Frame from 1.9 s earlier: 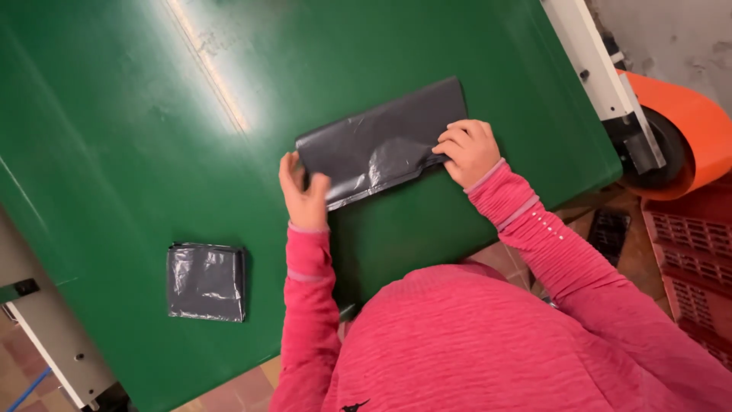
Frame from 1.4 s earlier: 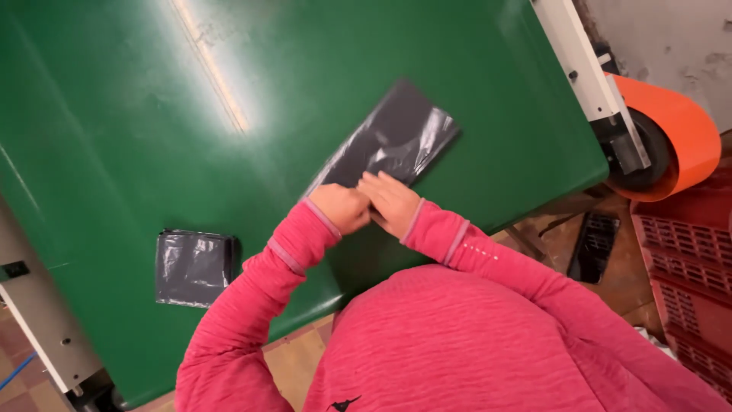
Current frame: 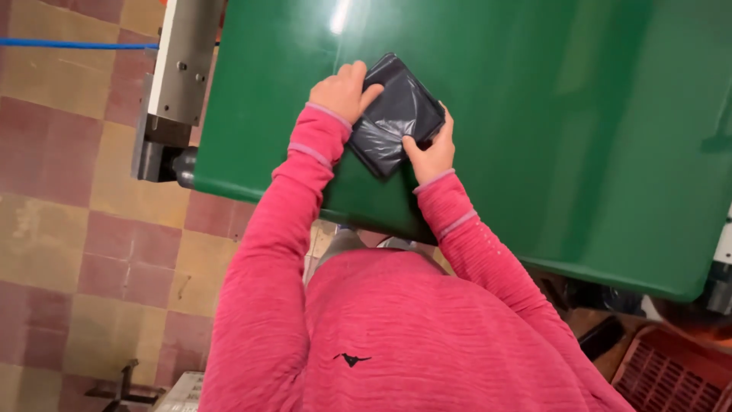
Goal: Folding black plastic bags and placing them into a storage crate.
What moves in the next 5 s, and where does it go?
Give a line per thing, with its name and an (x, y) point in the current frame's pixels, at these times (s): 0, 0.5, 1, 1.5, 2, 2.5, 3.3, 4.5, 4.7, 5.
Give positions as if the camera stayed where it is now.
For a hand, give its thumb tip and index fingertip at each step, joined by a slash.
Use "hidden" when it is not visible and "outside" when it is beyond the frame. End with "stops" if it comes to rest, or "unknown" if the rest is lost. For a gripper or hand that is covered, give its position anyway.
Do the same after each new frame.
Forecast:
black plastic bag: (395, 114) (375, 119) (589, 275) (586, 374) stops
black plastic bag: hidden hidden hidden hidden hidden hidden outside (360, 20) (359, 42) (362, 53)
left hand: (378, 88)/(355, 76) (379, 95)/(356, 76) (650, 283)/(693, 260) (566, 279)/(595, 265) (404, 207)/(387, 218) (295, 180)/(288, 174) (314, 182)/(310, 144) (274, 78)/(278, 67) outside outside
right hand: (403, 137)/(434, 104) (391, 138)/(431, 96) (602, 306)/(613, 308) (592, 387)/outside (509, 235)/(529, 222) (385, 186)/(389, 168) (371, 191)/(379, 148) (438, 68)/(436, 64) outside outside

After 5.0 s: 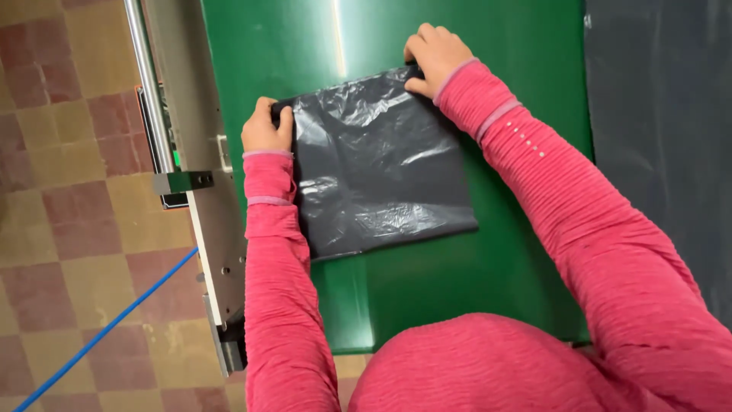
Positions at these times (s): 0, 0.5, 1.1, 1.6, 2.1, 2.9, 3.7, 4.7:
black plastic bag: (380, 164) (381, 188) (395, 187) (431, 177) (415, 191) (390, 240) stops
black plastic bag: (666, 126) (666, 126) (666, 126) (666, 126) (666, 126) (628, 176) (584, 134) (598, 160)
left hand: (286, 106)/(274, 106) (251, 160)/(314, 143) (338, 235)/(331, 222) (380, 179)/(392, 195) (469, 234)/(461, 199) (585, 301)/(595, 298) (516, 77)/(499, 62) (557, 231)/(560, 221)
right hand: (408, 82)/(411, 63) (434, 164)/(429, 162) (451, 236)/(445, 230) (439, 223)/(432, 222) (525, 282)/(528, 246) (694, 307)/(703, 266) (674, 38)/(690, 6) (673, 212)/(670, 195)

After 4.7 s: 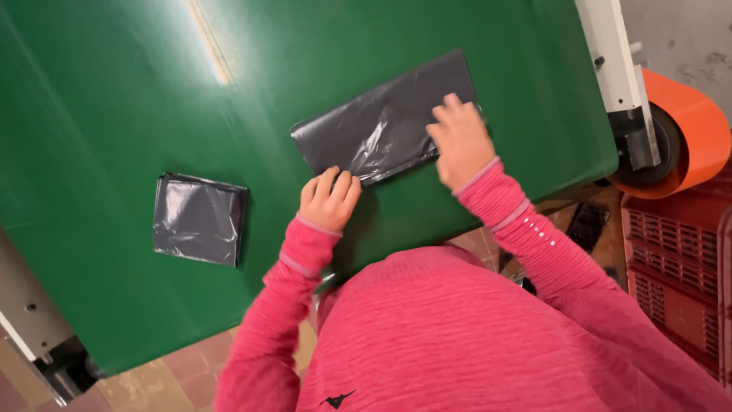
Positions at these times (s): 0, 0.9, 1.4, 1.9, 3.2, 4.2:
black plastic bag: (383, 120) (447, 156) (237, 251) (262, 218) (586, 339) (586, 339)
left hand: (357, 190)/(352, 179) (415, 141)/(403, 135) (207, 251)/(188, 255) (242, 205)/(217, 192) (453, 343)/(458, 327) (218, 331)/(183, 303)
right hand: (436, 153)/(426, 137) (457, 183)/(455, 164) (282, 253)/(282, 215) (276, 234)/(298, 189) (598, 312)/(644, 326) (270, 314)/(252, 277)

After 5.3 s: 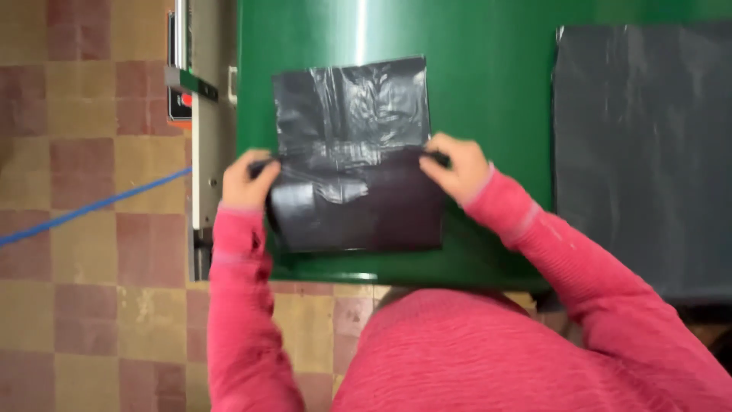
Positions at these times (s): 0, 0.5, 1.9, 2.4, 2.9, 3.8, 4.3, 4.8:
black plastic bag: (356, 158) (359, 154) (417, 171) (407, 160) (347, 180) stops
black plastic bag: (644, 154) (644, 154) (644, 154) (644, 154) (577, 138) (580, 65) (583, 55) (599, 78)
left hand: (278, 169)/(273, 160) (292, 102)/(276, 93) (387, 201)/(388, 206) (399, 158)/(379, 158) (563, 270)/(592, 263) (527, 16)/(508, 24) (562, 23)/(552, 16) (536, 94)/(512, 70)
right hand: (421, 165)/(426, 155) (392, 88)/(396, 67) (407, 237)/(393, 226) (452, 191)/(442, 187) (573, 262)/(569, 242) outside outside (680, 108)/(680, 99)

